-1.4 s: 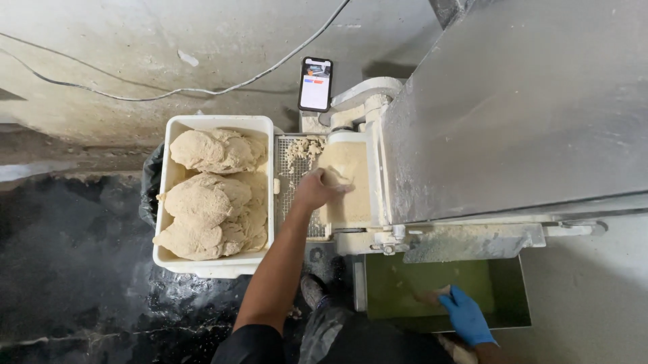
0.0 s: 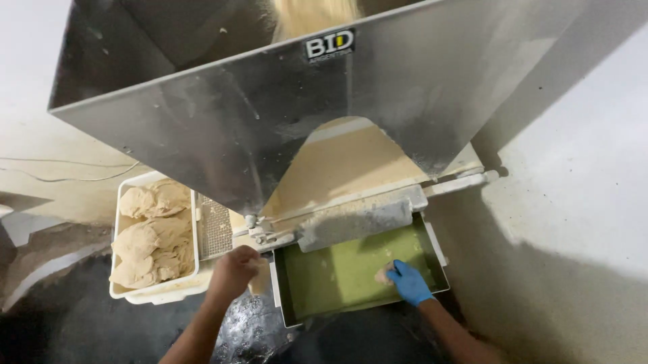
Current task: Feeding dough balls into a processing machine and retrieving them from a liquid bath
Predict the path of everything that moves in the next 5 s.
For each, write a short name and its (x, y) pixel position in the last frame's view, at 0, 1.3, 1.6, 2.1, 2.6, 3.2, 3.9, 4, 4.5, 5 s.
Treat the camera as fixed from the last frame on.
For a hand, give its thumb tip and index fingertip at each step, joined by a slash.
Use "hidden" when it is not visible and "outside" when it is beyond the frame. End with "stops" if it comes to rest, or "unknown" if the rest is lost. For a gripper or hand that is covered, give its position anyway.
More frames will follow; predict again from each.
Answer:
chicken cutlet: (259, 278) (318, 177) hidden hidden hidden hidden (223, 190) (224, 192) (203, 186) (119, 269)
chicken cutlet: (385, 274) (389, 271) (383, 265) (383, 132) (357, 171) hidden hidden hidden hidden hidden
left hand: (254, 266)/(258, 259) (303, 196)/(309, 178) (307, 255)/(311, 244) (279, 292)/(281, 282) (232, 257)/(232, 251) (245, 201)/(241, 198) (228, 192)/(221, 186) (225, 192)/(220, 183) (198, 181)/(194, 170) (122, 232)/(125, 225)
right hand: (388, 273)/(393, 275) (391, 270)/(400, 275) (378, 256)/(391, 262) (356, 147)/(365, 150) (375, 262)/(384, 248) (389, 271)/(404, 255) (396, 293)/(392, 288) (392, 289)/(395, 291) (391, 270)/(395, 266) (383, 280)/(390, 279)

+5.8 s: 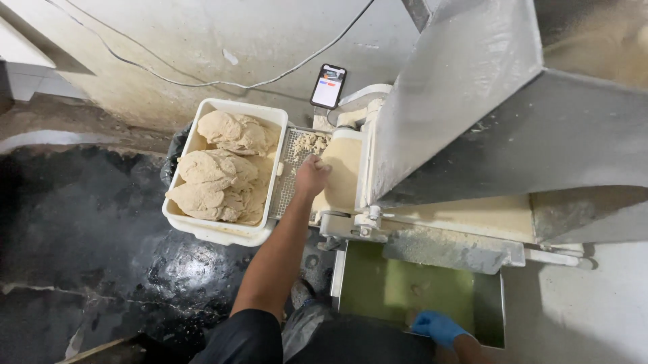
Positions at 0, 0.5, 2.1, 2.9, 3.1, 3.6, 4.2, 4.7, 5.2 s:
chicken cutlet: (330, 167) (326, 152) (401, 176) hidden hidden hidden (333, 173) (330, 161) (329, 149)
chicken cutlet: (413, 315) hidden hidden (412, 290) (419, 282) (412, 318) (419, 309) (422, 252) (424, 193)
left hand: (328, 167)/(320, 162) (319, 146)/(321, 144) (432, 188)/(427, 168) (354, 276)/(348, 264) (353, 270)/(348, 258) (329, 179)/(319, 171) (332, 167)/(328, 168) (330, 161)/(328, 157) (321, 144)/(322, 141)
right hand: (414, 328)/(414, 329) (394, 317)/(391, 308) (392, 314)/(382, 312) (416, 280)/(414, 272) (423, 278)/(422, 270) (413, 320)/(415, 310) (424, 301)/(424, 299) (443, 191)/(450, 190) (401, 293)/(416, 272)

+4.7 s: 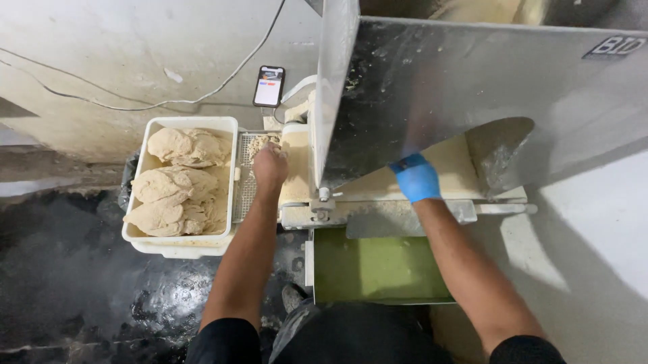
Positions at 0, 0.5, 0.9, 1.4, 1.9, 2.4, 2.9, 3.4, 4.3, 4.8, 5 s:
chicken cutlet: (286, 157) (280, 144) (241, 151) (156, 201) (155, 210) stops
chicken cutlet: (386, 226) (377, 170) hidden hidden hidden hidden (282, 156) (284, 137) (263, 152) (308, 226) (369, 216)
large chicken cutlet: hidden hidden hidden hidden (403, 276) (419, 256) (403, 269) (409, 271) (396, 268) (388, 266) (396, 267)
left hand: (283, 156)/(282, 153) (270, 140)/(270, 137) (222, 140)/(220, 135) (138, 196)/(134, 195) (134, 210)/(124, 203) (305, 158)/(293, 158) (284, 156)/(276, 154) (263, 144)/(272, 131) (245, 144)/(244, 146) (302, 231)/(302, 208) (360, 219)/(365, 196)
right hand: (394, 164)/(402, 163) (382, 273)/(394, 251) (386, 281)/(393, 260) (400, 283)/(388, 264) (411, 280)/(412, 282) (431, 269)/(422, 264) (417, 272)/(419, 262) (421, 269)/(417, 261) (370, 264)/(363, 249) (391, 265)/(390, 260) (406, 265)/(399, 259)

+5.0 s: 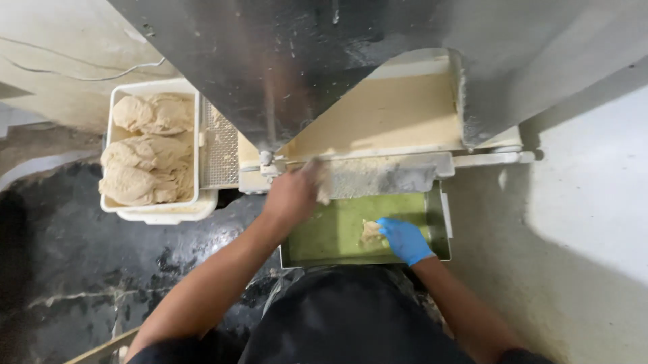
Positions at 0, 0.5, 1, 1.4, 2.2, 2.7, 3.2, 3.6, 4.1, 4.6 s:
chicken cutlet: (323, 185) (344, 121) hidden hidden hidden hidden (219, 145) stops
large chicken cutlet: (372, 232) (390, 227) (409, 218) (400, 206) (386, 207) (388, 211) (411, 208) (400, 218) (412, 211) (433, 236)
left hand: (313, 189)/(319, 164) (337, 117)/(329, 112) (318, 208)/(318, 192) (293, 232)/(297, 225) (340, 226)/(338, 220) (365, 207)/(365, 206) (316, 224)/(318, 223) (234, 239)/(236, 241) (75, 186)/(77, 187) (104, 148)/(106, 146)
right hand: (381, 229)/(376, 223) (402, 225)/(398, 215) (425, 203)/(425, 191) (421, 196)/(421, 184) (404, 201)/(407, 190) (403, 205)/(407, 195) (440, 204)/(444, 195) (424, 212)/(427, 204) (390, 187)/(399, 181) (414, 199)/(430, 196)

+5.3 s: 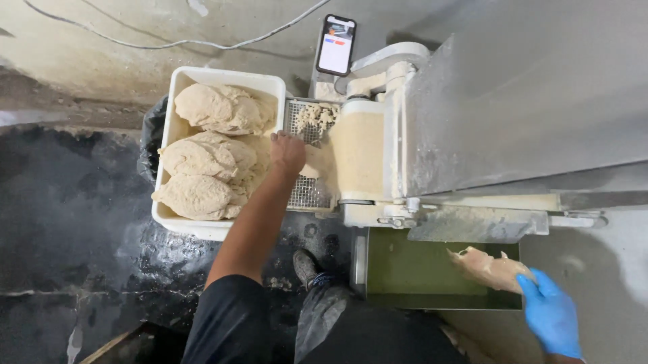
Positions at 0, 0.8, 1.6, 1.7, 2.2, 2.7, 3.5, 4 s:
chicken cutlet: (314, 162) (309, 154) (230, 158) (213, 161) stops
large chicken cutlet: (492, 270) (538, 192) hidden hidden hidden hidden hidden hidden
left hand: (297, 148)/(296, 147) (307, 152)/(302, 158) (217, 141)/(219, 139) (198, 151)/(196, 140) (181, 153)/(174, 139) (356, 163)/(352, 149) (340, 149)/(337, 141) (318, 140)/(314, 137)
right hand: (524, 277)/(521, 271) (594, 185)/(595, 177) (417, 270)/(424, 253) (413, 277)/(424, 255) (419, 278)/(425, 261) (425, 273)/(425, 263) (455, 269)/(460, 261) (436, 291)/(439, 288)

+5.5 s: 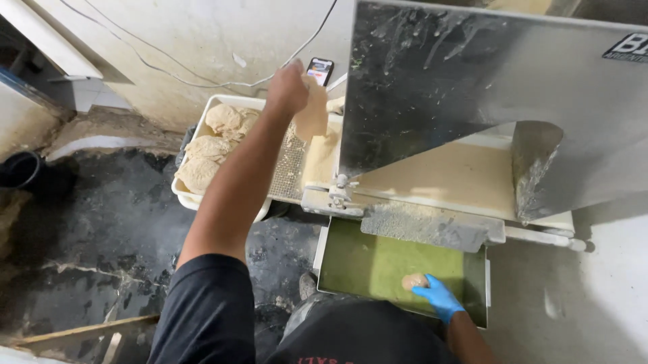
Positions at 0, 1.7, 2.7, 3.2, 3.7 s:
large chicken cutlet: (312, 111) (404, 185) hidden hidden hidden
chicken cutlet: (413, 282) (407, 285) (418, 284) (414, 279) (477, 192)
left hand: (297, 82)/(302, 77) (379, 206)/(380, 211) (299, 225)/(304, 225) (331, 163)/(320, 151) (330, 165)/(318, 153)
right hand: (412, 288)/(411, 277) (404, 286)/(411, 290) (422, 285)/(421, 278) (417, 274)/(422, 285) (474, 192)/(481, 197)

